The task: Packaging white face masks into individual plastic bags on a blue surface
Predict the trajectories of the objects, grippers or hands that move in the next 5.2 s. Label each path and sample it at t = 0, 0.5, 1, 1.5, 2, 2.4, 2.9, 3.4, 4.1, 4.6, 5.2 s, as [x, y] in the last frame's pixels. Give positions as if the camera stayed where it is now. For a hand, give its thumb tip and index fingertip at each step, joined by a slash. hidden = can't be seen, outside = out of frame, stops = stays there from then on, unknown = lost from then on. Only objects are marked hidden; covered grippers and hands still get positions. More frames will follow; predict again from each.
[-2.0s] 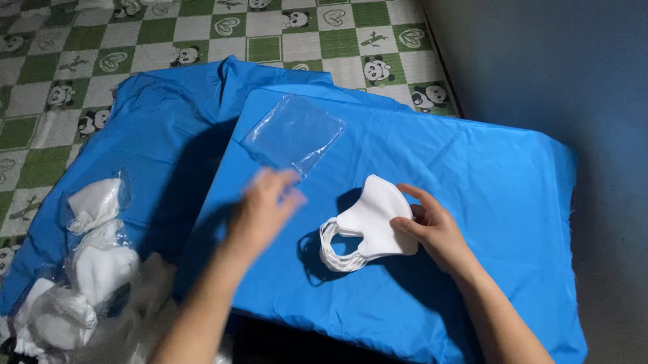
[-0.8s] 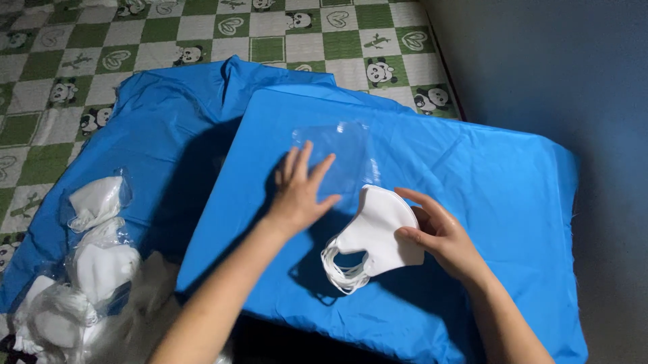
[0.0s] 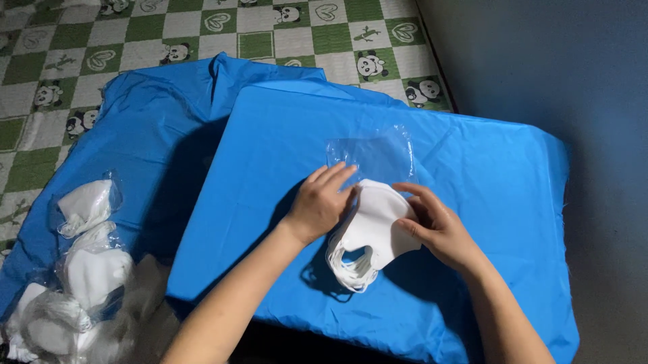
stack of white face masks: [376, 229] [375, 234] [375, 227] [373, 218] [365, 211] [366, 205] [376, 170] [360, 152] [355, 148] [357, 148] [369, 177]
clear plastic bag: [372, 165] [379, 169] [387, 162] [383, 162] [377, 165] [376, 166] [372, 162] [357, 156] [353, 157] [356, 159] [365, 186]
left hand: [358, 193]/[359, 187] [360, 183]/[368, 169] [359, 191]/[367, 169] [363, 203]/[359, 191] [360, 193]/[355, 188] [345, 193]/[348, 181] [344, 205]/[338, 161] [343, 210]/[346, 162] [327, 209]/[338, 183] [339, 178]/[349, 153] [349, 199]/[345, 209]
right hand: [397, 223]/[398, 187] [392, 228]/[376, 209] [389, 223]/[381, 206] [386, 227]/[383, 196] [396, 217]/[376, 192] [404, 208]/[373, 184] [384, 178]/[361, 154] [373, 177]/[349, 150] [373, 181]/[367, 147] [376, 218]/[367, 192] [398, 251]/[383, 222]

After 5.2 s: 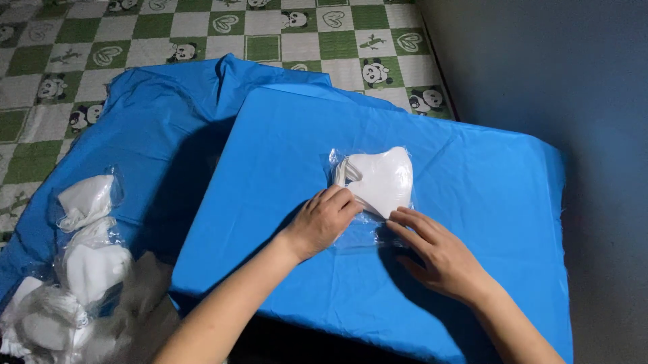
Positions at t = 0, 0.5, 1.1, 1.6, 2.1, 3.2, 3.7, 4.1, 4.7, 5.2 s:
stack of white face masks: [379, 181] [379, 183] [376, 187] [265, 141] [205, 159] [211, 159] stops
clear plastic bag: [374, 189] [375, 185] [375, 190] [267, 144] [205, 161] [211, 161] stops
clear plastic bag: [94, 271] [94, 271] [94, 271] [94, 271] [94, 271] [82, 262] [354, 211] [372, 225] [362, 184] [395, 155]
stack of white face masks: [95, 270] [95, 270] [95, 270] [95, 270] [95, 270] [81, 261] [351, 210] [370, 219] [367, 185] [366, 220]
left hand: [355, 203]/[351, 211] [354, 203]/[338, 206] [360, 207]/[360, 195] [249, 176]/[236, 169] [201, 190]/[197, 177] [71, 265]/[75, 265] [348, 249]/[349, 235] [329, 199]/[311, 171] [353, 191]/[351, 169] [376, 161]/[387, 155]
right hand: [401, 255]/[388, 225] [407, 202]/[410, 205] [404, 206]/[415, 186] [412, 200]/[411, 202] [412, 201]/[410, 205] [412, 199]/[409, 202] [403, 213]/[383, 189] [401, 210]/[397, 181] [407, 230]/[397, 203] [375, 229]/[387, 178]

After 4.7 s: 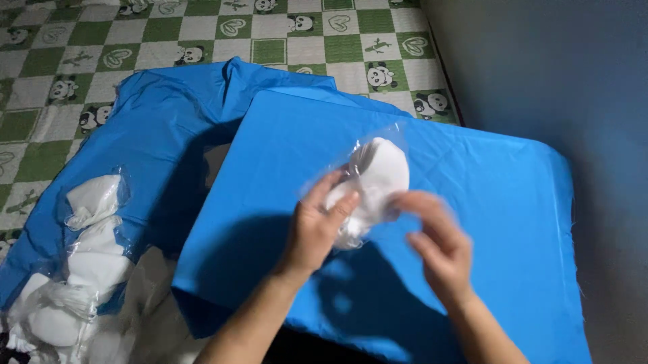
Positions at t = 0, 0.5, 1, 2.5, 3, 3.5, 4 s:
clear plastic bag: [364, 188] [398, 160] [293, 178] [285, 167] stops
stack of white face masks: [369, 189] [368, 225] [492, 200] [527, 199] [524, 205] stops
white face mask: hidden hidden hidden [516, 187] [517, 187] [403, 204] [399, 196]
left hand: [355, 195]/[354, 173] [378, 166]/[389, 160] [295, 140]/[275, 115] [362, 202]/[368, 196] [363, 201]/[368, 195] [370, 212]/[362, 168] [357, 200]/[365, 181]
right hand: [409, 235]/[399, 207] [377, 233]/[391, 182] [511, 201]/[525, 182] [523, 203]/[554, 188] [532, 202]/[545, 198] [421, 210]/[420, 192] [425, 207]/[424, 189]

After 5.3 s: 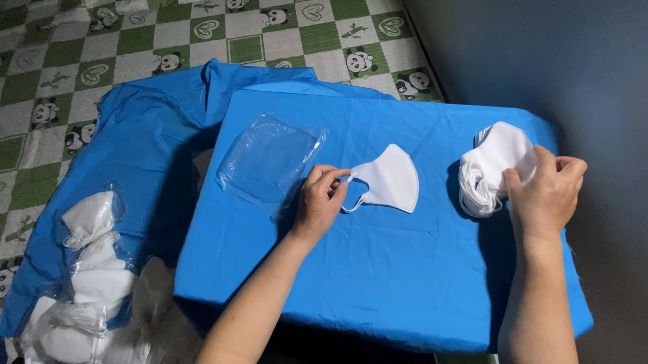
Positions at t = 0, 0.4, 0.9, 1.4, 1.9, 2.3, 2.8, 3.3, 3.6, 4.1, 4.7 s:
white face mask: [503, 156] [443, 166] [390, 177] [385, 179] [385, 183] [385, 183] [385, 183] [385, 183] hidden hidden hidden
white face mask: hidden hidden [504, 161] [504, 161] [504, 161] [502, 158] [504, 158] [425, 171] [388, 177] [386, 180] [387, 182]
left hand: [345, 181]/[349, 171] [349, 188]/[347, 154] [346, 187]/[352, 168] [333, 186]/[343, 173] [339, 183]/[342, 171] [340, 184]/[344, 172] [340, 184]/[343, 173] [358, 200]/[350, 157] [343, 182]/[344, 162] [340, 189]/[347, 173] [341, 182]/[341, 169]
right hand: [511, 175]/[537, 149] [469, 177]/[464, 173] [418, 185]/[419, 157] [419, 196]/[402, 181] [510, 171]/[529, 151] [508, 176]/[535, 159] [509, 176]/[540, 154] [459, 181]/[461, 172] [417, 186]/[422, 157] [412, 187]/[406, 176] [524, 167]/[539, 148]

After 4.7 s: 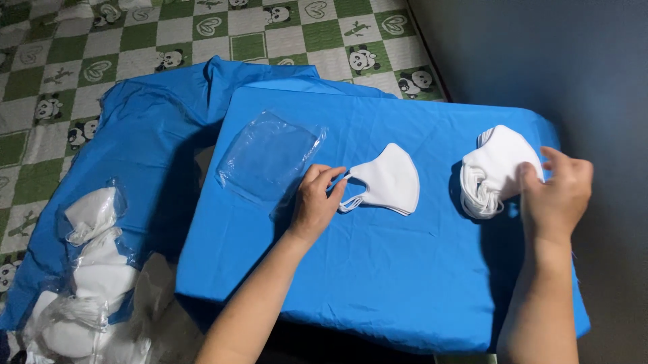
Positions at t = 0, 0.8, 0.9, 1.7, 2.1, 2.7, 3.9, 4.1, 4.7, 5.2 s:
white face mask: [505, 159] [507, 157] [498, 162] [389, 176] [387, 179] [387, 179] [387, 179] [387, 179] hidden hidden
white face mask: hidden hidden hidden [509, 161] [509, 161] [509, 161] [496, 162] [460, 163] [393, 176] [388, 178]
left hand: [343, 180]/[344, 167] [345, 181]/[344, 167] [347, 181]/[346, 166] [344, 181]/[349, 164] [346, 190]/[349, 170] [352, 187]/[345, 168] [348, 181]/[345, 164] [355, 193]/[344, 153] [345, 181]/[343, 155] [344, 190]/[350, 167]
right hand: [529, 167]/[543, 148] [541, 164]/[537, 160] [537, 162]/[534, 157] [419, 183]/[422, 158] [414, 186]/[408, 175] [455, 169]/[455, 161] [530, 159]/[531, 155] [491, 170]/[496, 163] [423, 182]/[425, 157] [417, 182]/[411, 164]

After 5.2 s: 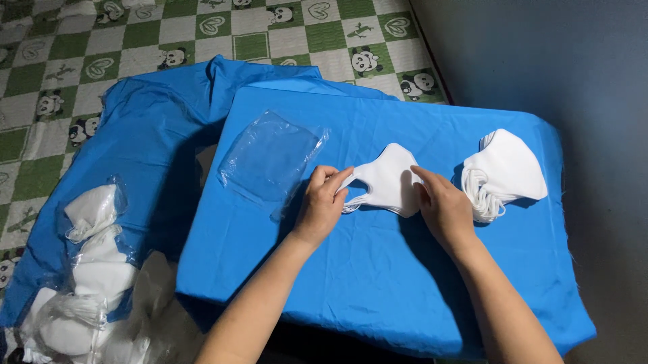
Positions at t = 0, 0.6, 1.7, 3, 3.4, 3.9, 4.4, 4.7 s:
white face mask: [510, 166] [510, 166] [503, 158] [399, 177] [396, 181] stops
left hand: [346, 191]/[352, 168] [346, 184]/[343, 163] [347, 182]/[345, 164] [364, 197]/[361, 159] [370, 202]/[361, 157] [349, 189]/[348, 168] [346, 191]/[347, 172] [347, 184]/[344, 166]
right hand: [418, 184]/[413, 166] [509, 172]/[524, 150] [512, 181]/[536, 161] [430, 187]/[431, 171] [428, 191]/[428, 167] [417, 184]/[414, 164] [415, 190]/[409, 180] [482, 174]/[483, 153]

